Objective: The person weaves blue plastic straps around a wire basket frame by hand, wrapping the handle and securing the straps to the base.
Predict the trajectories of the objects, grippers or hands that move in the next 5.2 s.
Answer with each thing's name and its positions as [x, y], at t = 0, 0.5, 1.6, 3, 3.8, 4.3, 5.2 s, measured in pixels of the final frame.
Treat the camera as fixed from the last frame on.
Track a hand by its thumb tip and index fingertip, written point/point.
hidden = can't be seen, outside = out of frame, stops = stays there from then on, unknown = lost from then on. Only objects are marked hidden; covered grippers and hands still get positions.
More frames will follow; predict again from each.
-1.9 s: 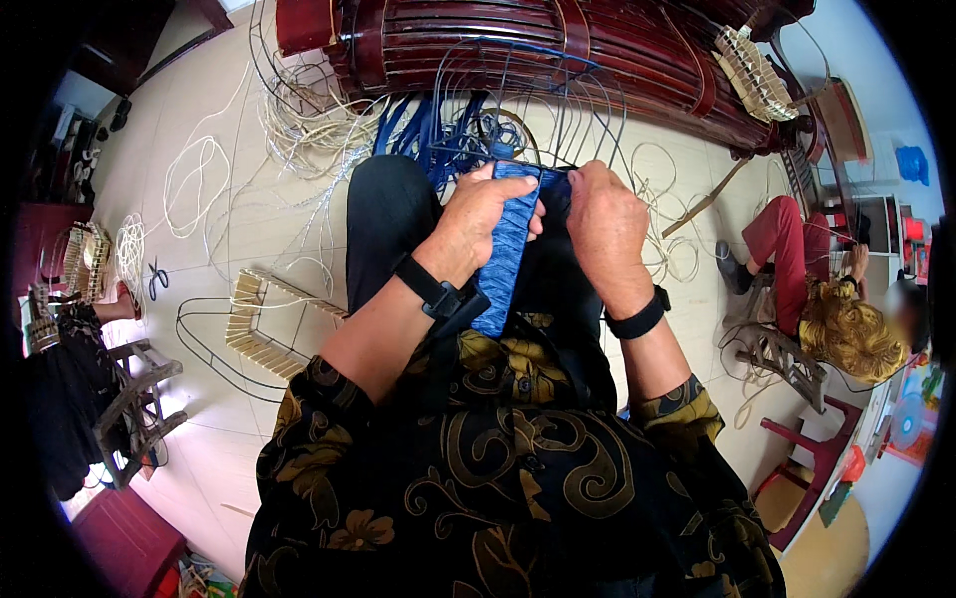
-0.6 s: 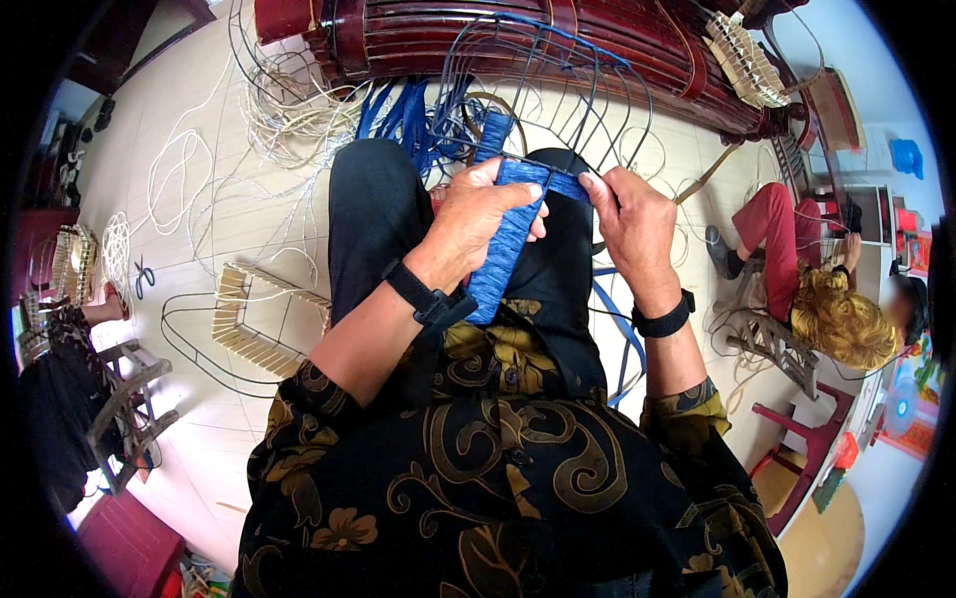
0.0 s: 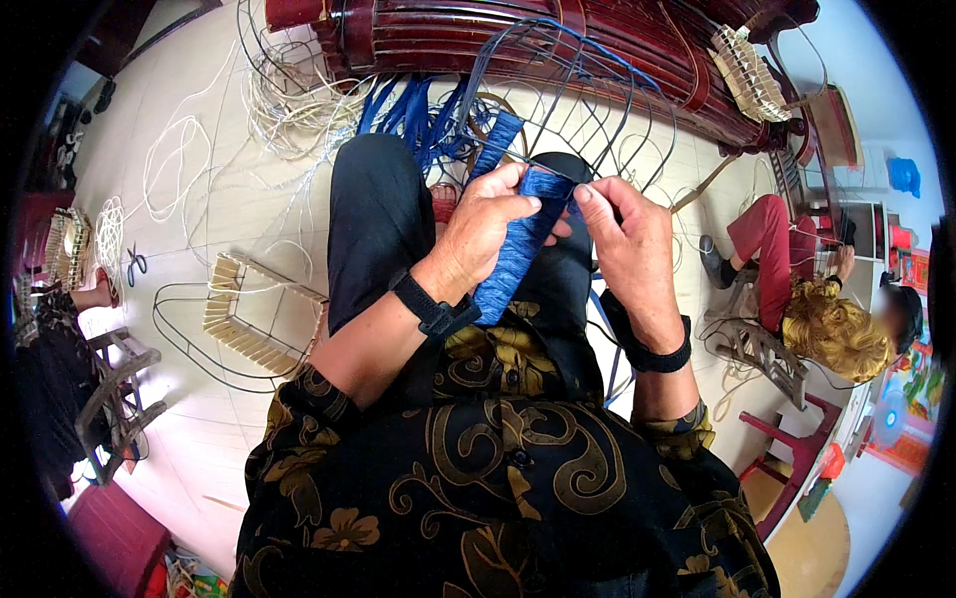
wire basket frame with blue-wrapped handle: [553, 149] [552, 151] [571, 159] [571, 165] [578, 172] [577, 172] [586, 177]
long blue plastic strap: [580, 194] [567, 193] [608, 210] [611, 227] [609, 215] [597, 217] [612, 217]
left hand: [538, 200]/[558, 177] [535, 178]/[548, 162] [536, 187]/[554, 162] [561, 171]/[568, 182] [567, 178]/[576, 185] stops
right hand: [580, 190]/[582, 201] [573, 192]/[569, 193] [624, 218]/[617, 234] [623, 235]/[625, 229] [623, 214]/[626, 222] [607, 219]/[606, 222] [624, 214]/[625, 231]

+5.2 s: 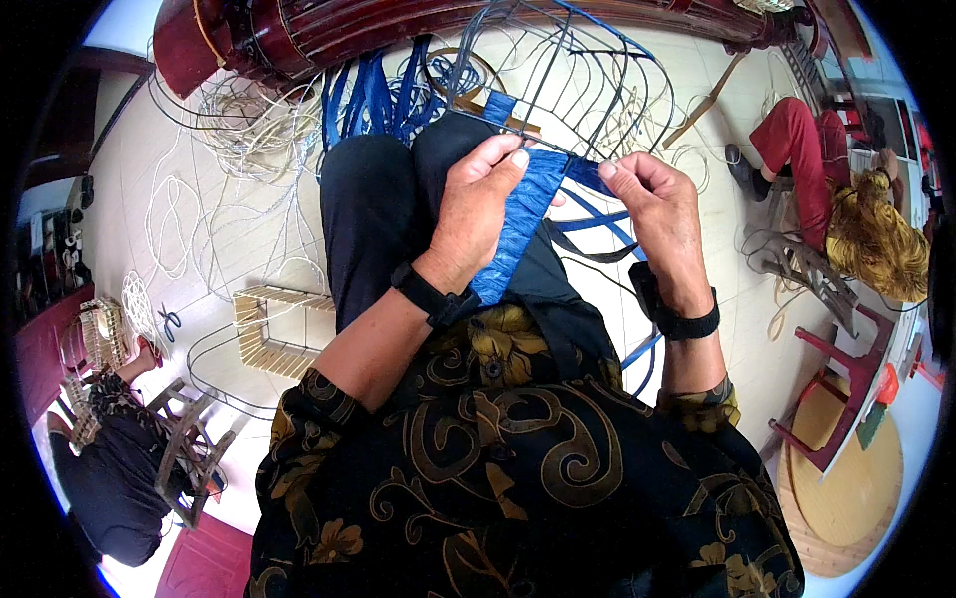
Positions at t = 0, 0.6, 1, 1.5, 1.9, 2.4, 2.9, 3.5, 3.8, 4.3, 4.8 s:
wire basket frame with blue-wrapped handle: [547, 135] [538, 124] [547, 125] [547, 117] [540, 114] [537, 110] [525, 119] [531, 115] [534, 118] [547, 127] [559, 134]
long blue plastic strap: [590, 175] [529, 160] [619, 222] [612, 223] [607, 226] [596, 209] [495, 207] [496, 197] [495, 191] [672, 110] outside
left hand: [521, 150]/[544, 145] [537, 167]/[527, 142] [542, 168]/[538, 152] [530, 146]/[529, 133] [535, 132]/[534, 130] [500, 141]/[513, 153] [472, 124]/[501, 128] [483, 122]/[513, 140] [493, 125]/[514, 137] [511, 129]/[524, 132] [526, 135]/[539, 144]
right hand: [604, 169]/[611, 189] [523, 166]/[530, 165] [455, 211]/[445, 165] [416, 182]/[406, 145] [405, 164]/[390, 132] [401, 186]/[398, 137] [561, 177]/[556, 166] [546, 158]/[537, 156] [546, 171]/[541, 165] [734, 126]/[732, 101] outside

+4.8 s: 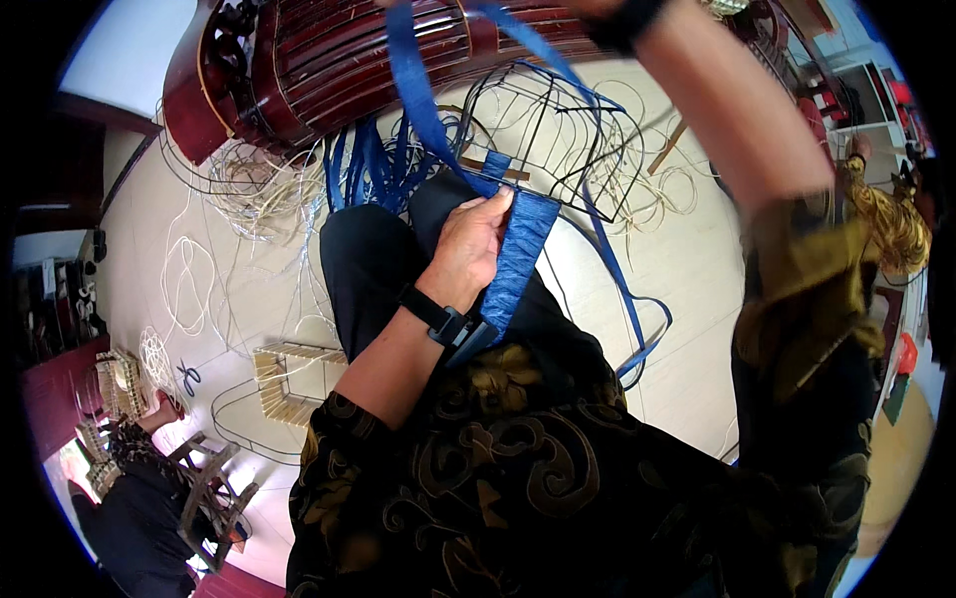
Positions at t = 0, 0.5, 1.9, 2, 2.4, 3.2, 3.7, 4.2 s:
long blue plastic strap: [485, 22] [508, 130] [542, 149] [543, 147] [532, 131] [508, 121] [520, 127] [534, 128]
left hand: [506, 187]/[519, 193] [492, 186]/[511, 190] [496, 186]/[505, 189] [498, 186]/[507, 192] [509, 192]/[510, 197] [507, 194]/[503, 202] [497, 196]/[493, 188] [527, 195]/[527, 191]
right hand: [406, 2]/outside [546, 226]/[540, 232] [533, 226]/[531, 224] [549, 216]/[535, 207] [528, 206]/[517, 186] [511, 205]/[508, 203] [512, 190]/[511, 190] [523, 200]/[529, 190]

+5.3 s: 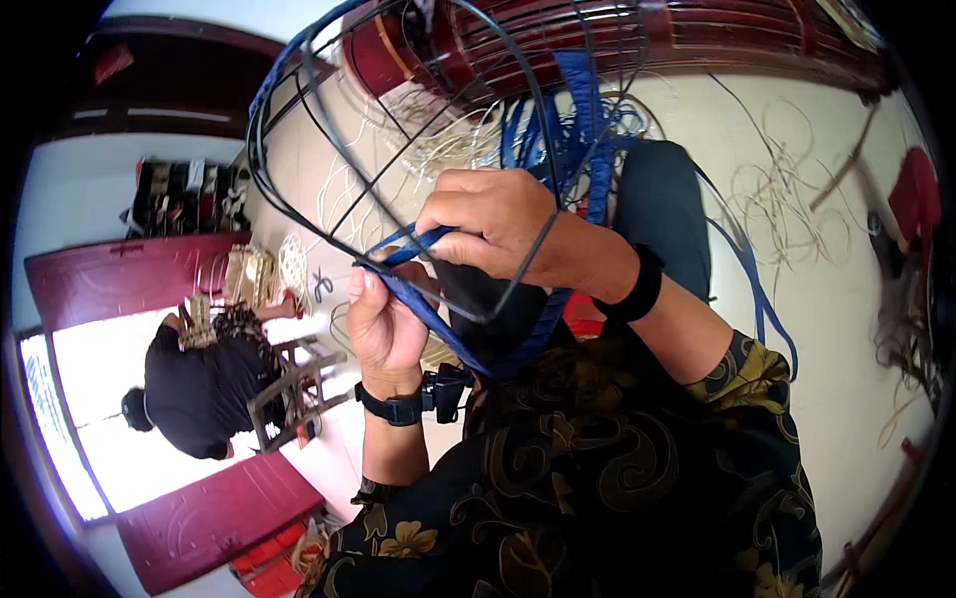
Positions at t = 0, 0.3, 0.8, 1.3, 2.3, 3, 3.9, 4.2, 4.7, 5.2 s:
wire basket frame with blue-wrapped handle: [441, 164] [411, 207] [604, 182] [629, 134] [546, 291] [539, 288] [521, 309] [519, 317] [529, 284] [500, 329]
long blue plastic strap: [415, 245] [394, 279] [563, 200] [632, 162] [714, 391] [714, 391] [576, 212] [582, 221] [588, 201] [631, 195]
left hand: [375, 279]/[382, 254] [359, 326]/[377, 297] [505, 279]/[502, 227] [547, 124]/[563, 119] [542, 278]/[532, 272] [476, 261]/[519, 224] [503, 322]/[519, 287] [508, 367]/[518, 338] [505, 387]/[501, 371] [501, 374]/[518, 332]
right hand: [443, 252]/[437, 228] [424, 265]/[408, 253] [553, 153]/[547, 155] [600, 179]/[640, 112] [557, 285]/[555, 220] [577, 276]/[600, 265] [545, 337]/[576, 350] [534, 385]/[561, 396] [539, 378]/[507, 340] [536, 395]/[558, 372]

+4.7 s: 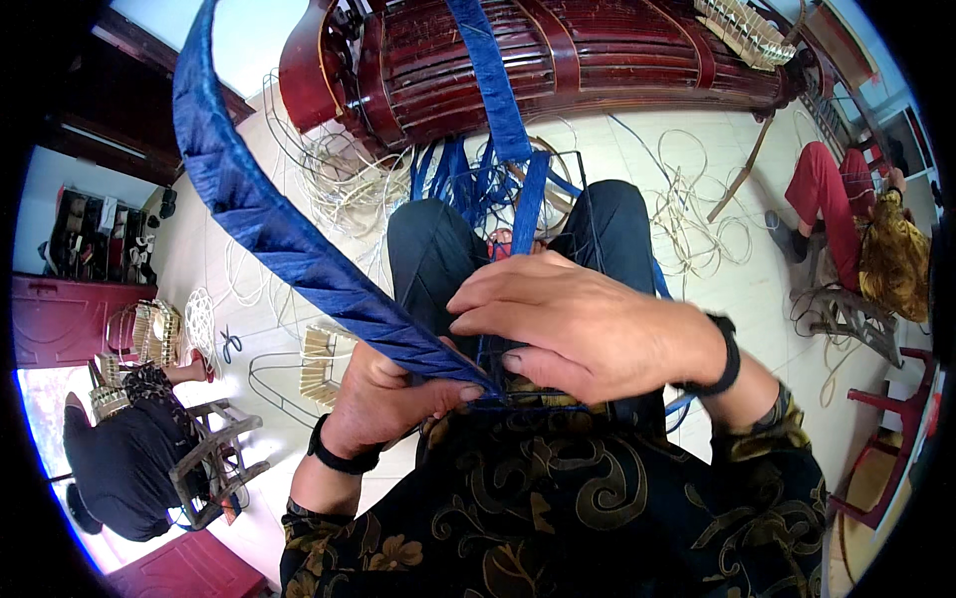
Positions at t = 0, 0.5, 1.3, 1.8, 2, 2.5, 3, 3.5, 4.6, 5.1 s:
wire basket frame with blue-wrapped handle: [485, 284] [468, 325] [454, 325] [452, 318] [451, 319] [460, 314] [450, 297] [448, 299] stops
long blue plastic strap: [529, 209] [568, 200] [504, 337] [522, 327] [520, 334] [522, 355] [518, 344] [513, 325] [525, 303] [475, 332]
left hand: [473, 392]/[468, 375] [476, 370]/[486, 325] [435, 324]/[468, 327] [455, 344]/[472, 331] [454, 356]/[475, 332] [470, 356]/[476, 319] [471, 336]/[481, 285] [457, 331]/[471, 309] [459, 334]/[462, 297] [453, 341]/[465, 292]
right hand: [516, 365]/[479, 332] [520, 379]/[537, 353] [523, 407]/[492, 398] [521, 383]/[501, 376] [508, 386]/[497, 372] [497, 379]/[490, 359] [501, 362]/[484, 339] [508, 344]/[488, 339] [512, 334]/[490, 333] [471, 352]/[469, 351]

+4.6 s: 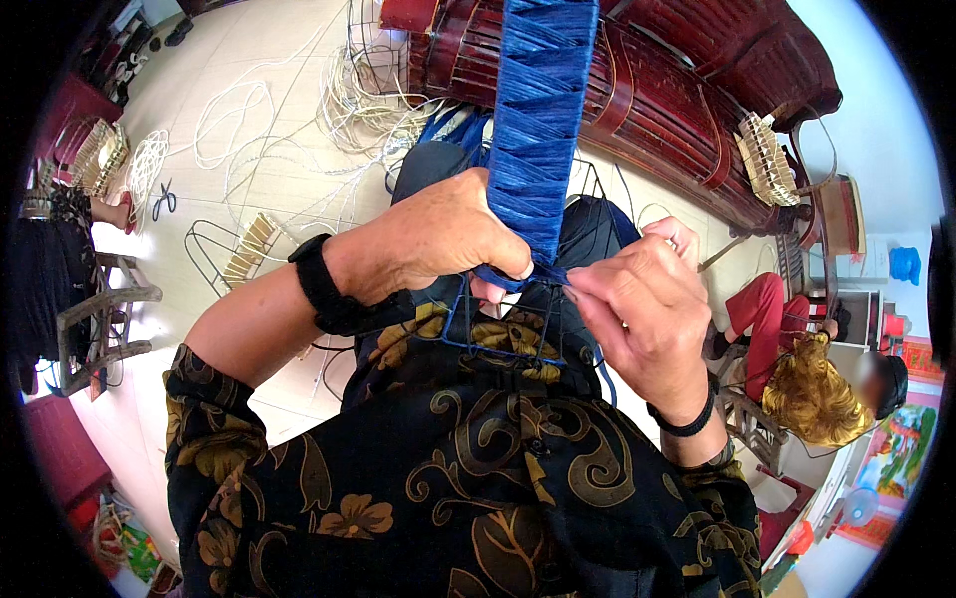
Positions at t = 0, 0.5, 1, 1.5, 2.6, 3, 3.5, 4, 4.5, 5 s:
wire basket frame with blue-wrapped handle: [529, 239] [526, 233] [525, 238] [524, 245] [525, 239] [530, 228] [529, 230] [520, 226] stops
long blue plastic strap: [547, 275] [493, 279] [509, 286] [539, 292] [560, 284] [626, 210] [585, 289] [568, 285] [573, 290] [568, 294]
left hand: [527, 270]/[541, 241] [520, 273]/[548, 238] [513, 263]/[537, 222] [512, 292]/[532, 249] [519, 268]/[542, 244] [527, 256]/[533, 236] [523, 267]/[516, 239] [518, 276]/[519, 247] [503, 270]/[514, 246] [514, 271]/[526, 244]
right hand: [581, 288]/[582, 277] [536, 290]/[546, 286] [557, 297]/[563, 292] [573, 291]/[580, 285] [560, 289]/[569, 277] [536, 312]/[554, 304] [550, 280]/[536, 271] [551, 257]/[565, 249] [547, 269]/[529, 259] [561, 269]/[541, 245]

